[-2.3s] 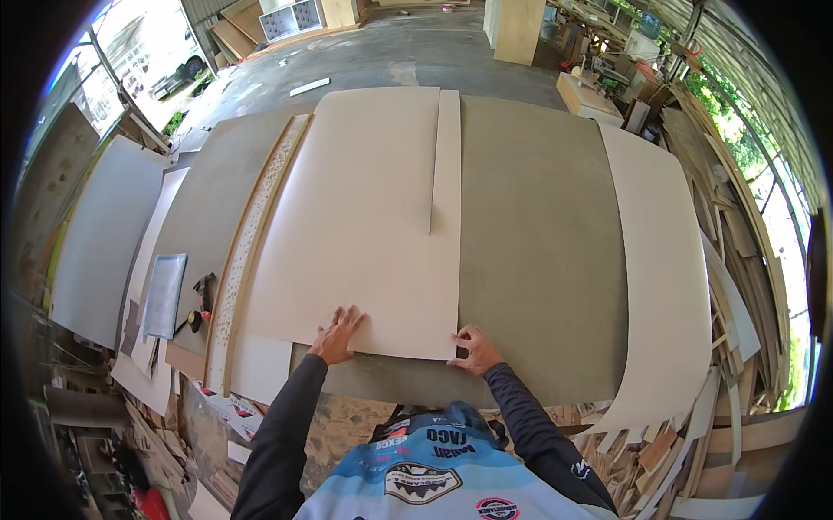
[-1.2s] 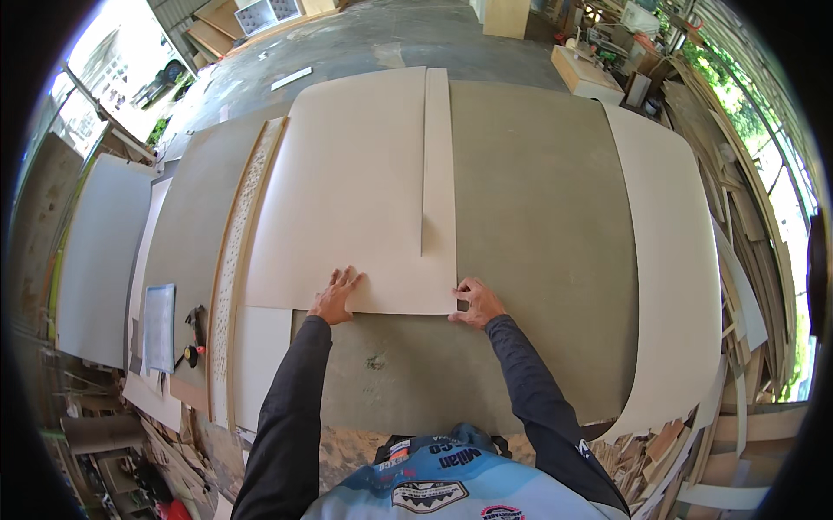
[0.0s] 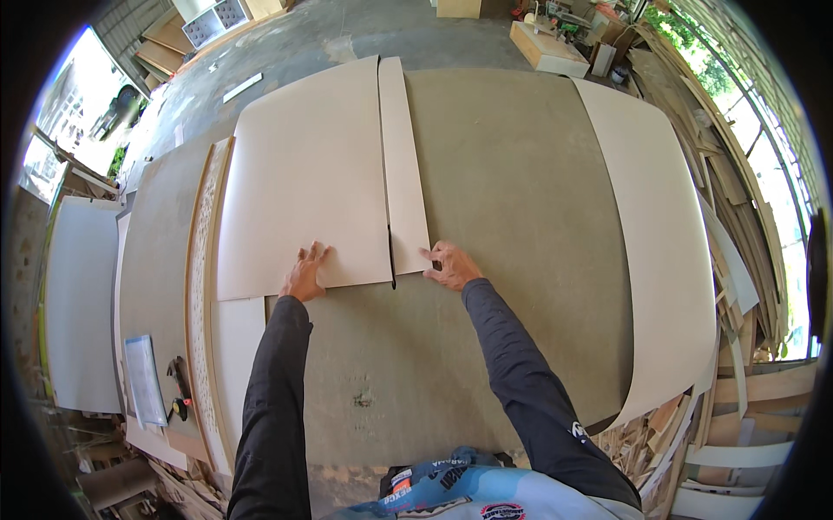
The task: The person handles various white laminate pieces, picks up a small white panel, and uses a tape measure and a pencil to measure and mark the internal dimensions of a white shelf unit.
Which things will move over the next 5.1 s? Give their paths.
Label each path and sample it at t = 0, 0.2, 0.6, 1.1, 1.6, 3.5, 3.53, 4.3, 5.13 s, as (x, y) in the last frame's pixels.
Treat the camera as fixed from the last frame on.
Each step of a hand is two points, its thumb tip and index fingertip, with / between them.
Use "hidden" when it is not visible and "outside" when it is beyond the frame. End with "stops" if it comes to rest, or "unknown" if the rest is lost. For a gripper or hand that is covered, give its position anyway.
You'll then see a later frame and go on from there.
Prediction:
wide cream laminate sheet: (310, 182) (310, 179) (300, 165) (232, 140) (167, 363) (345, 405) stops
narrow cream laminate strip: (402, 166) (408, 165) (450, 174) (505, 229) (516, 256) (549, 350) stops
wide cream laminate sheet: (664, 234) (664, 234) (664, 234) (664, 234) (664, 234) (664, 234) (664, 234) (641, 289) (628, 327)
left hand: (319, 294)/(331, 247) (318, 288)/(331, 247) (286, 267)/(289, 243) (121, 282)/(124, 250) (131, 493)/(118, 473) (553, 451)/(550, 447) (557, 446)/(552, 441) (573, 413)/(564, 427) (482, 484)/(485, 491)
right hand: (426, 278)/(420, 252) (428, 272)/(426, 248) (491, 275)/(493, 271) (558, 348)/(556, 344) (563, 380)/(563, 376) (663, 401)/(665, 393) (664, 395)/(666, 388) (668, 363)/(665, 366) (649, 382)/(636, 388)

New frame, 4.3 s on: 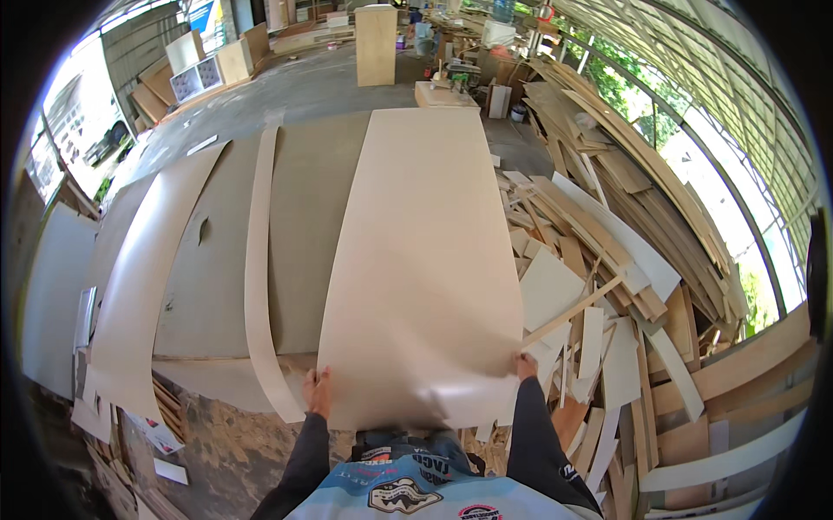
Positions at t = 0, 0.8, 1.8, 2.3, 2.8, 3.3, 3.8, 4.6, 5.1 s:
wide cream laminate sheet: (138, 270) (138, 270) (138, 270) (138, 270) (138, 270) (138, 270) (138, 270) (131, 294) (122, 304)
narrow cream laminate strip: (256, 270) (256, 270) (256, 270) (256, 270) (256, 270) (245, 306) (223, 288) (204, 289) (204, 289)
wide cream laminate sheet: (423, 260) (381, 281) (394, 268) (401, 257) (396, 254) (389, 248) stops
left hand: (325, 368)/(321, 384) (240, 417)/(247, 429) (304, 419)/(310, 423) (356, 402)/(347, 403) (327, 498)/(328, 498) (261, 512)/(264, 511) (189, 437)/(195, 434) (135, 420)/(141, 419) (106, 401)/(119, 403)
right hand: (512, 352)/(513, 357) (457, 362)/(440, 369) (491, 345)/(495, 346) (509, 322)/(524, 315) (326, 365)/(330, 357) (287, 369)/(293, 369) (302, 385)/(306, 382) (180, 416)/(188, 412) (116, 384)/(120, 381)

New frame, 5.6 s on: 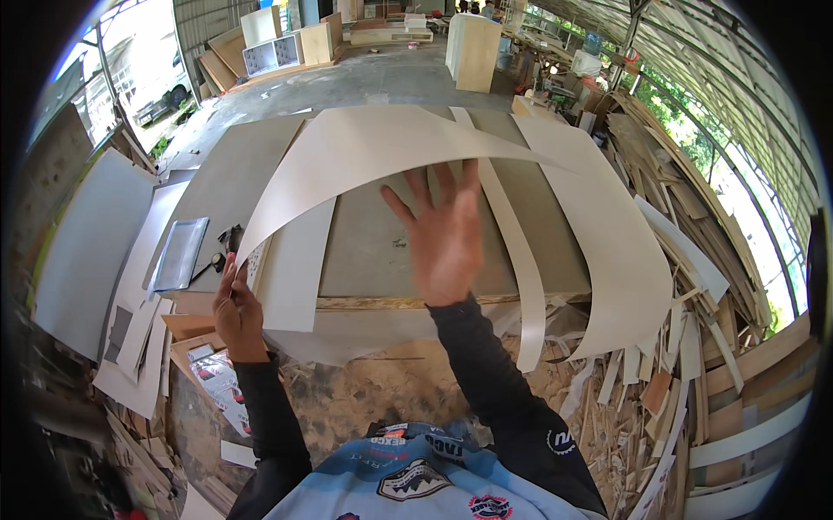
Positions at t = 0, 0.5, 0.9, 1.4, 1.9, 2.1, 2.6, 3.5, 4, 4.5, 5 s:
wide cream laminate sheet: (371, 146) (425, 109) (509, 100) (632, 166) (635, 218) (627, 235) (619, 263) (619, 274) (604, 272) (602, 269) (600, 253)
left hand: (224, 277)/(228, 259) (449, 225)/(432, 199) (474, 265)/(470, 250) (533, 201)/(541, 206) (566, 195)/(559, 196) (583, 240)/(575, 237) (610, 336)/(601, 332) (578, 297)/(570, 299) (569, 312)/(565, 312) (566, 331)/(560, 326) (568, 311)/(561, 295)
right hand: (477, 193)/(457, 151) (501, 98)/(518, 94) (629, 76)/(629, 67) (731, 175)/(728, 165) (729, 283)/(730, 266) (718, 320)/(720, 303) (691, 419)/(690, 413) (643, 410)/(641, 407) (610, 425)/(611, 423) (595, 445)/(595, 442) (590, 416)/(589, 415)

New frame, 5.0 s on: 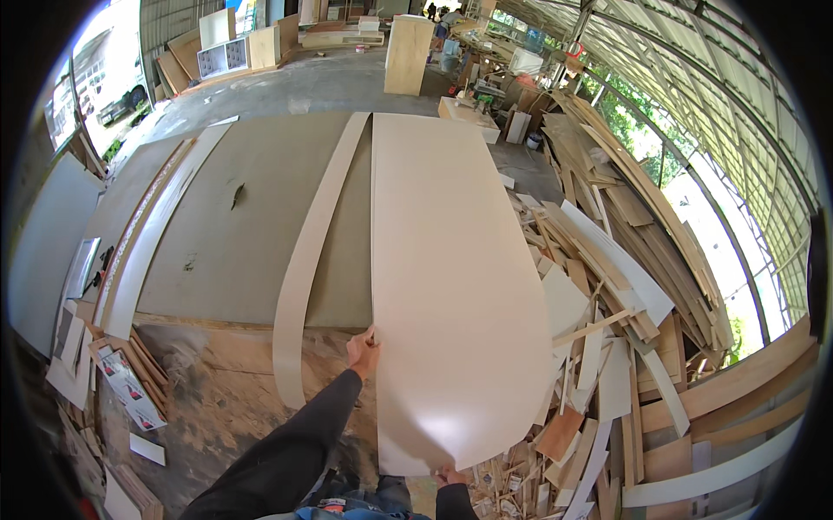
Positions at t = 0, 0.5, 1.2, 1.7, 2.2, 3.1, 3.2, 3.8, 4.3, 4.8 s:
wide cream laminate sheet: (453, 273) (444, 254) (449, 229) stops
narrow cream laminate strip: (303, 253) (303, 253) (303, 253) (303, 253) (303, 253) (320, 231) (317, 227) (322, 221) (338, 223) (309, 214)
left hand: (379, 346)/(373, 326) (356, 369)/(346, 346) (360, 395)/(349, 384) (281, 497)/(277, 496) (257, 489)/(255, 488) (203, 429)/(205, 429) (205, 417)/(207, 416) (196, 402)/(199, 402) (194, 412)/(196, 414) (185, 374)/(186, 372)
right hand: (443, 464)/(443, 462) (433, 420)/(433, 417) (404, 463)/(375, 438) unknown

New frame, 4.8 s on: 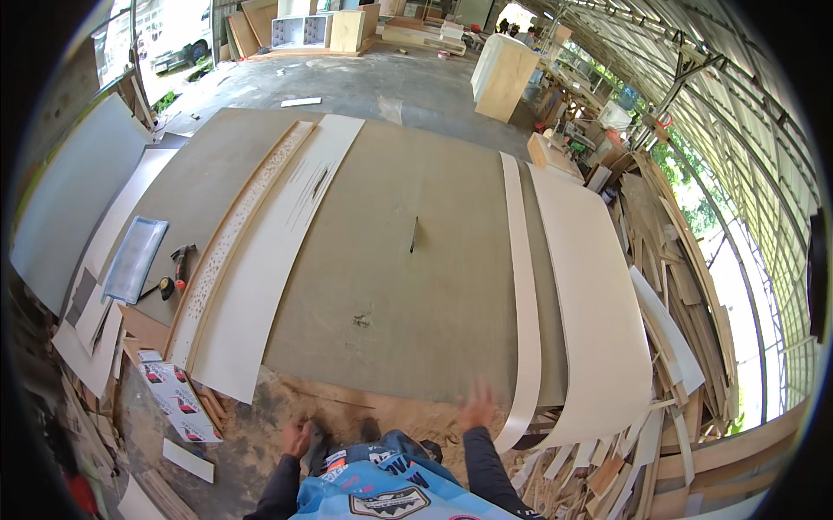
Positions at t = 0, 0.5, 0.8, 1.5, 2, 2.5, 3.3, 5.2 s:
black and yellow tape measure: (165, 287) (165, 287) (165, 287) (162, 293) (239, 334) (341, 449) (267, 468) (91, 442)
left hand: (309, 425)/(305, 418) (259, 345)/(258, 339) (188, 301)/(183, 294) (170, 292)/(161, 286) (248, 342)/(248, 329) (346, 451)/(330, 421) (272, 469)/(266, 463) (93, 468)/(93, 469)
right hand: (457, 399)/(471, 382) (366, 391)/(371, 369) (345, 377)/(354, 358) (335, 380)/(354, 357) (316, 382)/(334, 353) (332, 459)/(333, 435) (282, 473)/(276, 456) (106, 450)/(105, 440)

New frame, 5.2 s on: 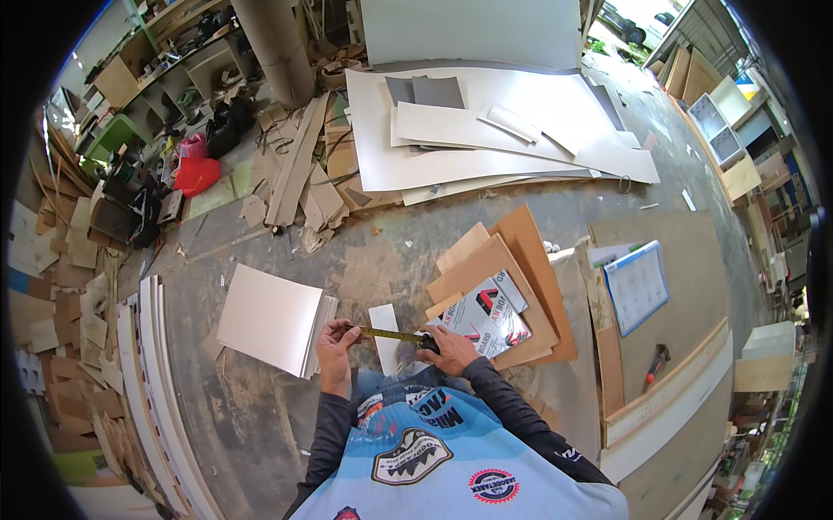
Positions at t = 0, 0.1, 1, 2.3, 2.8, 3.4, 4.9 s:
black and yellow tape measure: (428, 343) (423, 331) (401, 220) (403, 269) (404, 261) (406, 252) hidden
large white laminate sheet with dark back: (488, 123) (488, 123) (488, 123) (459, 140) (468, 126) (462, 124) (496, 108)
left hand: (356, 329)/(348, 323) (345, 316)/(338, 311) (334, 161)/(335, 163) (423, 141)/(420, 147) (451, 131)/(444, 127) (427, 170)/(416, 165) (459, 114)/(438, 121)
right hand: (420, 352)/(425, 333) (415, 343)/(417, 321) (394, 233)/(405, 231) (393, 270)/(399, 267) (398, 270)/(405, 269) (397, 255)/(403, 250) (419, 247)/(427, 243)

